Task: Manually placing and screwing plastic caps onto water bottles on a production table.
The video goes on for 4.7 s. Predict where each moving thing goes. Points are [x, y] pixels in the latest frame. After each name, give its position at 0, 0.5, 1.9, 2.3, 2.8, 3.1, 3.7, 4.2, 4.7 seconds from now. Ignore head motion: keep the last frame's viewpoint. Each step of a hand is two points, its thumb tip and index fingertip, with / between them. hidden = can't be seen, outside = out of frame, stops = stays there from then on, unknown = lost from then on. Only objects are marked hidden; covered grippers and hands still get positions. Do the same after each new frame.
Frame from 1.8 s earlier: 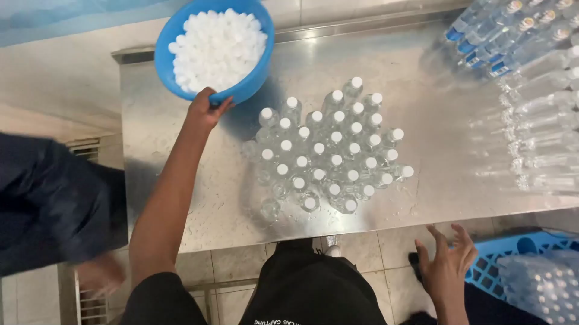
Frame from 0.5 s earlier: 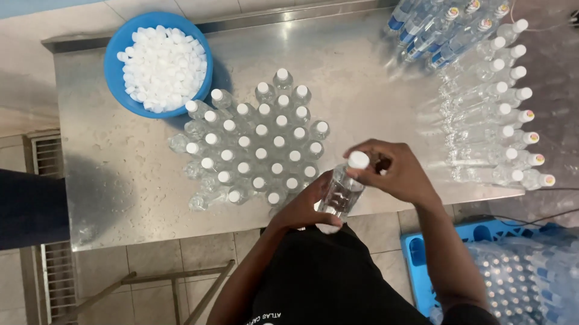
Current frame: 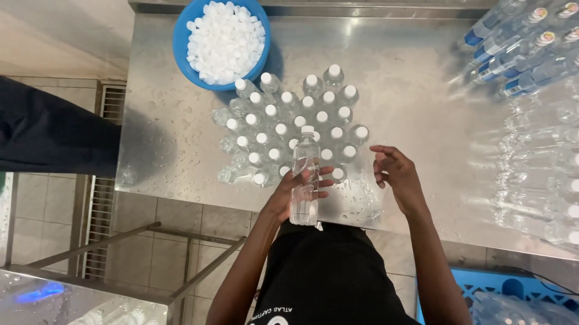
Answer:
clear white-capped water bottle: [306, 179] [299, 171] [280, 205] [288, 224] [302, 210] [308, 223] [376, 190] [473, 118] [513, 75]
left hand: [306, 171]/[320, 160] [302, 164]/[316, 157] [276, 216]/[307, 202] [283, 227]/[321, 239] [306, 221]/[325, 215] [302, 229]/[313, 243] [375, 196]/[401, 178] [418, 176]/[437, 134] [343, 191]/[345, 170]
right hand: [379, 162]/[371, 150] [369, 184]/[362, 178] [316, 186]/[324, 177] [321, 221]/[341, 204] [342, 202]/[358, 189] [356, 218]/[366, 211] [411, 189]/[417, 209] [487, 103]/[495, 105] [419, 100]/[424, 106]

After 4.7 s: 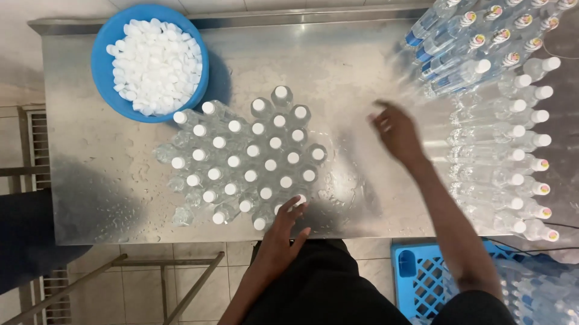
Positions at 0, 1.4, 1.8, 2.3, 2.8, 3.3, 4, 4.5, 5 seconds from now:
clear white-capped water bottle: [298, 200] [251, 198] [260, 222] [273, 225] [284, 213] [288, 220] [285, 245] [354, 208] [405, 157]
left hand: [307, 230]/[306, 205] [230, 202]/[257, 189] [242, 236]/[273, 215] [283, 247]/[271, 209] [289, 239]/[273, 207] [294, 240]/[282, 212] [286, 246]/[310, 251] [361, 225]/[353, 197] [400, 190]/[397, 146]
right hand: [370, 118]/[376, 122] [292, 190]/[289, 176] [261, 185]/[251, 162] [283, 199]/[286, 170] [284, 199]/[293, 177] [305, 194]/[303, 177] [322, 212]/[313, 196] [395, 194]/[392, 184] [419, 145]/[439, 132]

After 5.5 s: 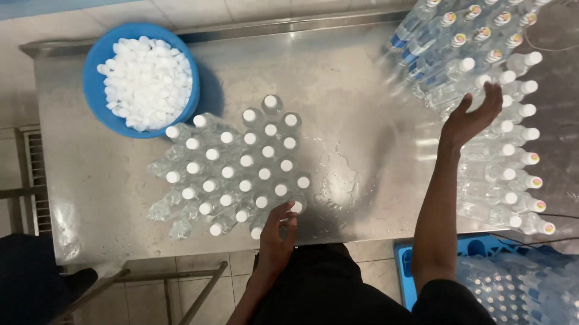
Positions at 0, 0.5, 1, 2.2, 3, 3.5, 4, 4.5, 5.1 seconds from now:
clear white-capped water bottle: [301, 183] [305, 185] [272, 223] [232, 231] [254, 247] [257, 249] [265, 254] [269, 255] [274, 256]
left hand: [292, 220]/[293, 205] [273, 225]/[272, 207] [282, 233]/[292, 202] [235, 227]/[250, 205] [264, 248]/[274, 229] [268, 247]/[274, 232] [274, 254]/[284, 242] [271, 244]/[293, 245] [262, 240]/[278, 252]
right hand: [474, 93]/[490, 82] [302, 196]/[305, 160] [280, 227]/[310, 178] [258, 215]/[267, 190] [275, 212]/[278, 186] [282, 210]/[285, 183] [293, 217]/[296, 190] [305, 214]/[297, 180] [304, 208]/[293, 189]

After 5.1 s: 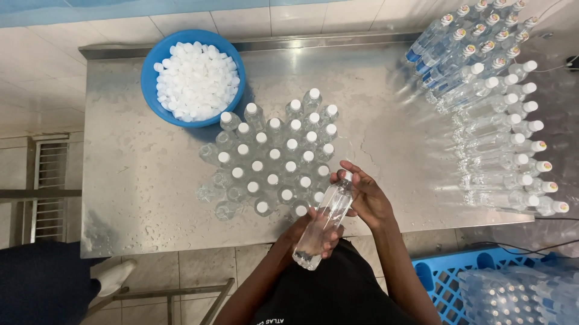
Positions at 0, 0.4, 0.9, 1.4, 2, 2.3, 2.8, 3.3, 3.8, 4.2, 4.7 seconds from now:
clear white-capped water bottle: [325, 222] [353, 197] [387, 191] [367, 201] [398, 185] [451, 132] [469, 109] stops
clear white-capped water bottle: hidden [335, 186] [335, 186] [335, 186] [335, 186] [335, 186] [335, 186] [336, 186] [369, 195] [323, 190] [309, 190]
left hand: [313, 207]/[329, 218] [349, 201]/[346, 183] [396, 195]/[399, 176] [392, 197]/[388, 199] [400, 200]/[392, 170] [399, 197]/[392, 169] [370, 215]/[367, 192] [329, 207]/[330, 192] [362, 222]/[347, 170] [337, 191]/[332, 183] [320, 184]/[321, 185]
right hand: [355, 174]/[341, 162] [382, 175]/[377, 164] [435, 181]/[426, 177] [409, 162]/[396, 154] [420, 168]/[420, 158] [457, 123]/[473, 110] [443, 113]/[457, 99] [328, 195]/[341, 164] [364, 196]/[395, 149] [345, 175]/[357, 153] [355, 174]/[365, 157]

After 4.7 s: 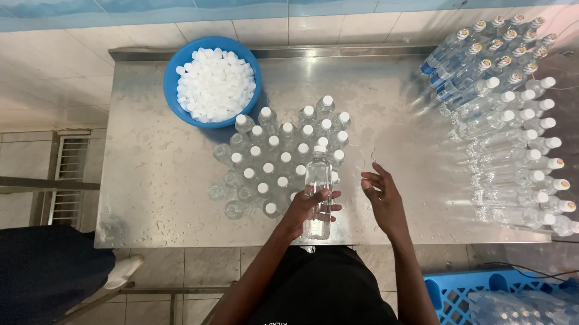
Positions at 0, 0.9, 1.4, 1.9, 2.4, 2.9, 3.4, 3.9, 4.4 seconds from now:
clear white-capped water bottle: [318, 194] [338, 206] [346, 206] [340, 234] [332, 235] [332, 231] [385, 225] [426, 190] hidden
left hand: [329, 189]/[330, 191] [350, 219]/[338, 198] [355, 221]/[342, 202] [333, 236]/[361, 242] [333, 238]/[346, 234] [324, 225]/[348, 232] [379, 242]/[371, 218] [399, 218]/[403, 182] [367, 217]/[362, 196]
right hand: [364, 181]/[375, 165] [372, 167]/[364, 152] [367, 176]/[373, 166] [382, 192]/[365, 173] [369, 189]/[353, 173] [365, 187]/[361, 178] [410, 210]/[407, 204] [431, 186]/[441, 178] [504, 139]/[515, 124]

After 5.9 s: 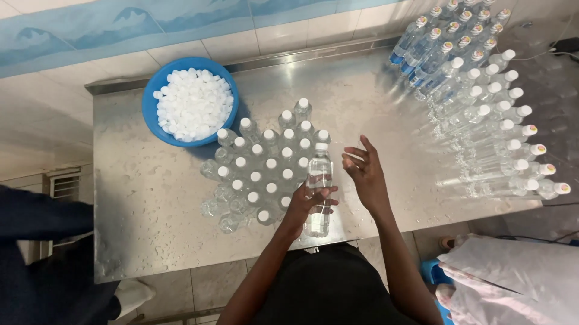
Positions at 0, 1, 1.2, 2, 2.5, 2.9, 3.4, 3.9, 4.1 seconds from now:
clear white-capped water bottle: [319, 191] [309, 207] [314, 198] [323, 208] [327, 203] [334, 223] [339, 223] [366, 201] [379, 188]
left hand: [327, 190]/[326, 178] [305, 211]/[319, 193] [325, 209]/[311, 188] [332, 215]/[319, 193] [344, 211]/[327, 194] [342, 217]/[350, 213] [336, 208]/[360, 215] [385, 208]/[367, 193] [385, 198]/[371, 173]
right hand: [345, 161]/[363, 137] [318, 160]/[308, 141] [316, 165]/[318, 151] [346, 160]/[334, 151] [347, 166]/[343, 159] [378, 172]/[363, 160] [378, 172]/[363, 159] [389, 173]/[386, 166] [402, 163]/[400, 157]

